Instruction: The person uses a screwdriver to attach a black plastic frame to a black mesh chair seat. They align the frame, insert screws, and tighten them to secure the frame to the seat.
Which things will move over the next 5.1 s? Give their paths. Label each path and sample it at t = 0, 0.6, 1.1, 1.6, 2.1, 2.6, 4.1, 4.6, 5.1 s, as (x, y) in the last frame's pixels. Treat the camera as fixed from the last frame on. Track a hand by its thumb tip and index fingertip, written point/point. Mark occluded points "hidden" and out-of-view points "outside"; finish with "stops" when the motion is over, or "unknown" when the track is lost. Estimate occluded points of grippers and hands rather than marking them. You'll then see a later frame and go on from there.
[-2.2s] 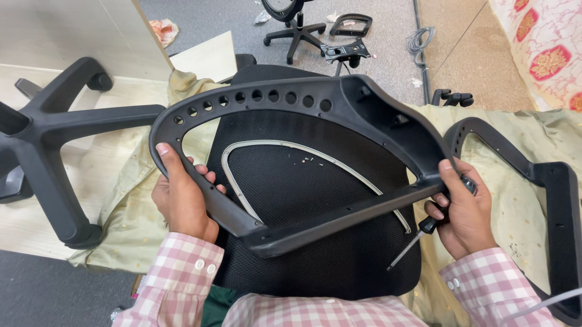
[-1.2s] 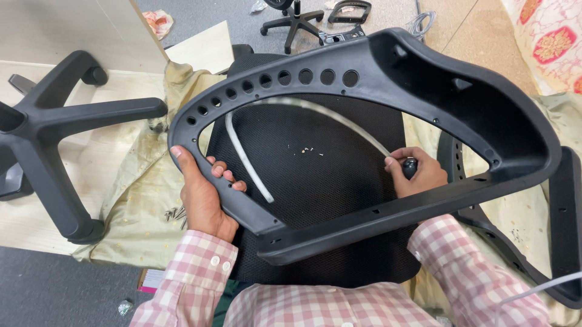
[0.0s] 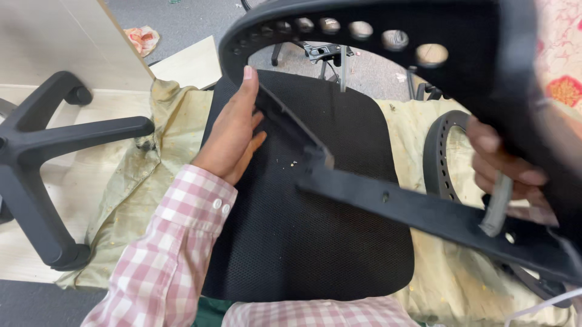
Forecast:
black plastic armrest frame with round holes: (459, 64) (148, 152) (127, 194) (110, 185) (99, 158) (81, 140) (104, 159) stops
curved silver trim strip: (411, 77) (21, 49) outside outside (7, 167) (11, 134) (7, 120) stops
black-handled screwdriver: (415, 183) (310, 121) (285, 131) (333, 215) (356, 236) (354, 235) (422, 215) (484, 220) (503, 209)
left hand: (245, 76)/(261, 89) (80, 96)/(141, 109) (110, 159)/(121, 159) (86, 167)/(89, 165) (69, 141)/(64, 141) (48, 117)/(29, 121) (165, 149)/(149, 142) (256, 172)/(243, 154) (294, 162)/(294, 147)
right hand: (499, 173)/(449, 155) (219, 204)/(221, 141) (212, 222)/(195, 166) (312, 226)/(307, 189) (336, 239)/(343, 215) (333, 238)/(341, 217) (399, 214)/(412, 199) (456, 228)/(471, 220) (474, 219)/(487, 206)

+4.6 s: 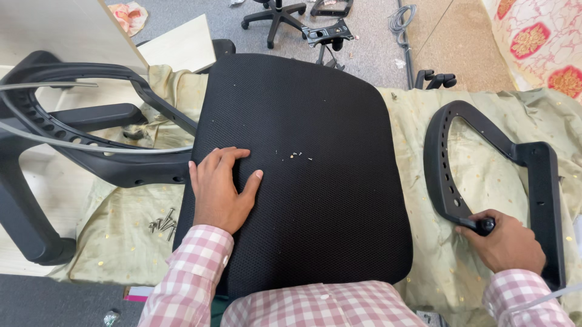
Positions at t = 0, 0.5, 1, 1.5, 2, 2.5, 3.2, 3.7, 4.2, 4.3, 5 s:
black-handled screwdriver: (486, 225) (507, 216) (498, 209) (371, 243) (340, 252) (380, 202) (383, 186) (403, 229) (387, 222) (386, 217) (412, 198)
black plastic armrest frame with round holes: (457, 209) (457, 199) (411, 170) (278, 216) (275, 215) (266, 209) (245, 190) (259, 200) (254, 206) (255, 204) (268, 202)
left hand: (259, 174)/(245, 154) (302, 166)/(301, 150) (366, 167)/(362, 164) (294, 174)/(273, 162) (279, 186)/(261, 168) (268, 182)/(229, 154) (309, 239)/(310, 232) (327, 253)/(324, 236) (321, 248)/(322, 245) (320, 244)/(317, 238) (338, 257)/(309, 223)
right hand: (458, 232)/(473, 224) (477, 224)/(491, 212) (451, 201)/(468, 177) (320, 243)/(312, 221) (303, 258)/(292, 230) (349, 202)/(346, 163) (413, 156)/(396, 169) (409, 186)/(382, 191) (394, 187)/(382, 196) (395, 187)/(382, 193) (436, 181)/(405, 190)

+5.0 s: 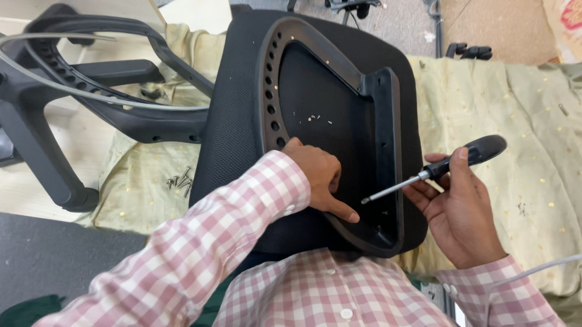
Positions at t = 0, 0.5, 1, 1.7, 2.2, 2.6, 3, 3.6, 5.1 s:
black-handled screwdriver: (435, 170) (427, 165) (421, 176) (400, 196) (398, 198) (394, 194) (389, 194) (388, 194) (377, 192)
black plastic armrest frame with round holes: (280, 147) (264, 119) (278, 115) (278, 148) (266, 167) (269, 156) (277, 147) stops
left hand: (351, 226)/(322, 192) (338, 220)/(314, 170) (345, 217)/(329, 177) (335, 237)/(323, 201) (326, 226)/(324, 212) (325, 219)/(325, 216) (321, 202)/(333, 207) (326, 212)/(327, 206) (325, 213)/(326, 207)
right hand: (465, 152)/(428, 162) (438, 160)/(421, 158) (423, 172)/(414, 167) (398, 195)/(394, 187) (404, 193)/(393, 187) (400, 191)/(389, 184) (396, 189)/(385, 183) (392, 192)/(384, 184) (378, 193)/(373, 185)

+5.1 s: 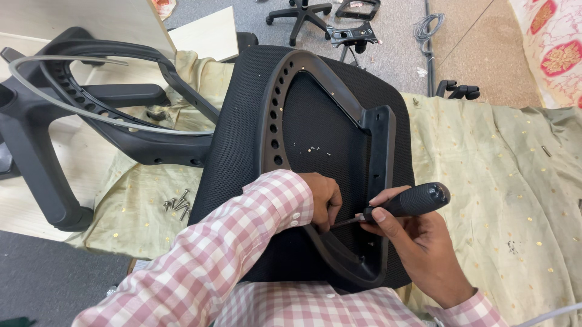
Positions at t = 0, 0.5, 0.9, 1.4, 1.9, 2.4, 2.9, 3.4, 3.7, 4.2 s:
black-handled screwdriver: (377, 213) (381, 212) (390, 212) (382, 214) (383, 216) (382, 215) (376, 208) (378, 209) (374, 207) (371, 214)
left hand: (323, 233)/(324, 227) (324, 233)/(323, 226) (327, 231)/(327, 225) (323, 221)/(327, 225) (324, 228)/(328, 227) (322, 233)/(326, 228) stops
right hand: (378, 213)/(373, 205) (378, 211)/(379, 202) (390, 207)/(394, 196) (380, 214)/(387, 202) (378, 215)/(387, 203) (373, 218)/(381, 205) (366, 213)/(400, 177) (406, 192)/(420, 174) (400, 198)/(409, 173) (399, 204)/(431, 200)

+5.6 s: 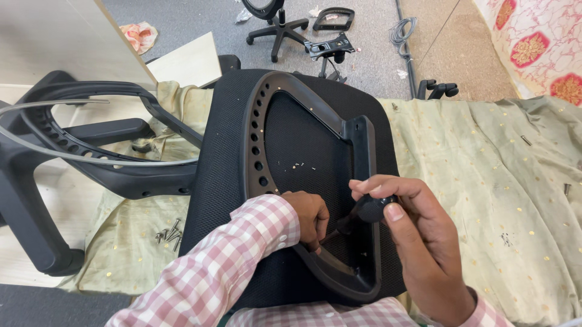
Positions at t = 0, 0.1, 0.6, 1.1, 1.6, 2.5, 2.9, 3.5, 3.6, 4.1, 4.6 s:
black-handled screwdriver: (357, 217) (356, 218) (349, 219) (348, 226) (345, 222) (335, 212) (344, 213) (339, 210) (341, 211) (343, 212) (348, 214)
right hand: (393, 209)/(377, 195) (397, 210)/(381, 203) (363, 184)/(361, 196) (389, 189)/(353, 215) (357, 193)/(368, 193) (344, 209)/(359, 190) (349, 211)/(369, 193) (351, 204)/(353, 182) (361, 205)/(357, 177) (371, 204)/(357, 185) (381, 205)/(371, 181)

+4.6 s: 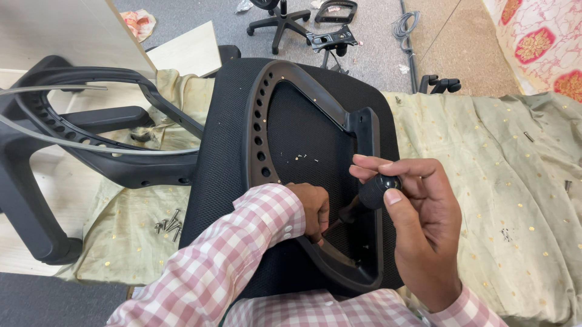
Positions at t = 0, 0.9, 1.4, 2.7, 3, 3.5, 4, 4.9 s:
black-handled screwdriver: (359, 203) (360, 202) (359, 200) (359, 195) (357, 191) (359, 193) (359, 195) (362, 197)
right hand: (392, 194)/(383, 170) (383, 185)/(391, 163) (389, 193)/(375, 168) (369, 186)/(372, 155) (365, 187)/(386, 157) (363, 186)/(381, 157) (361, 187)/(378, 164) (370, 181)/(393, 157)

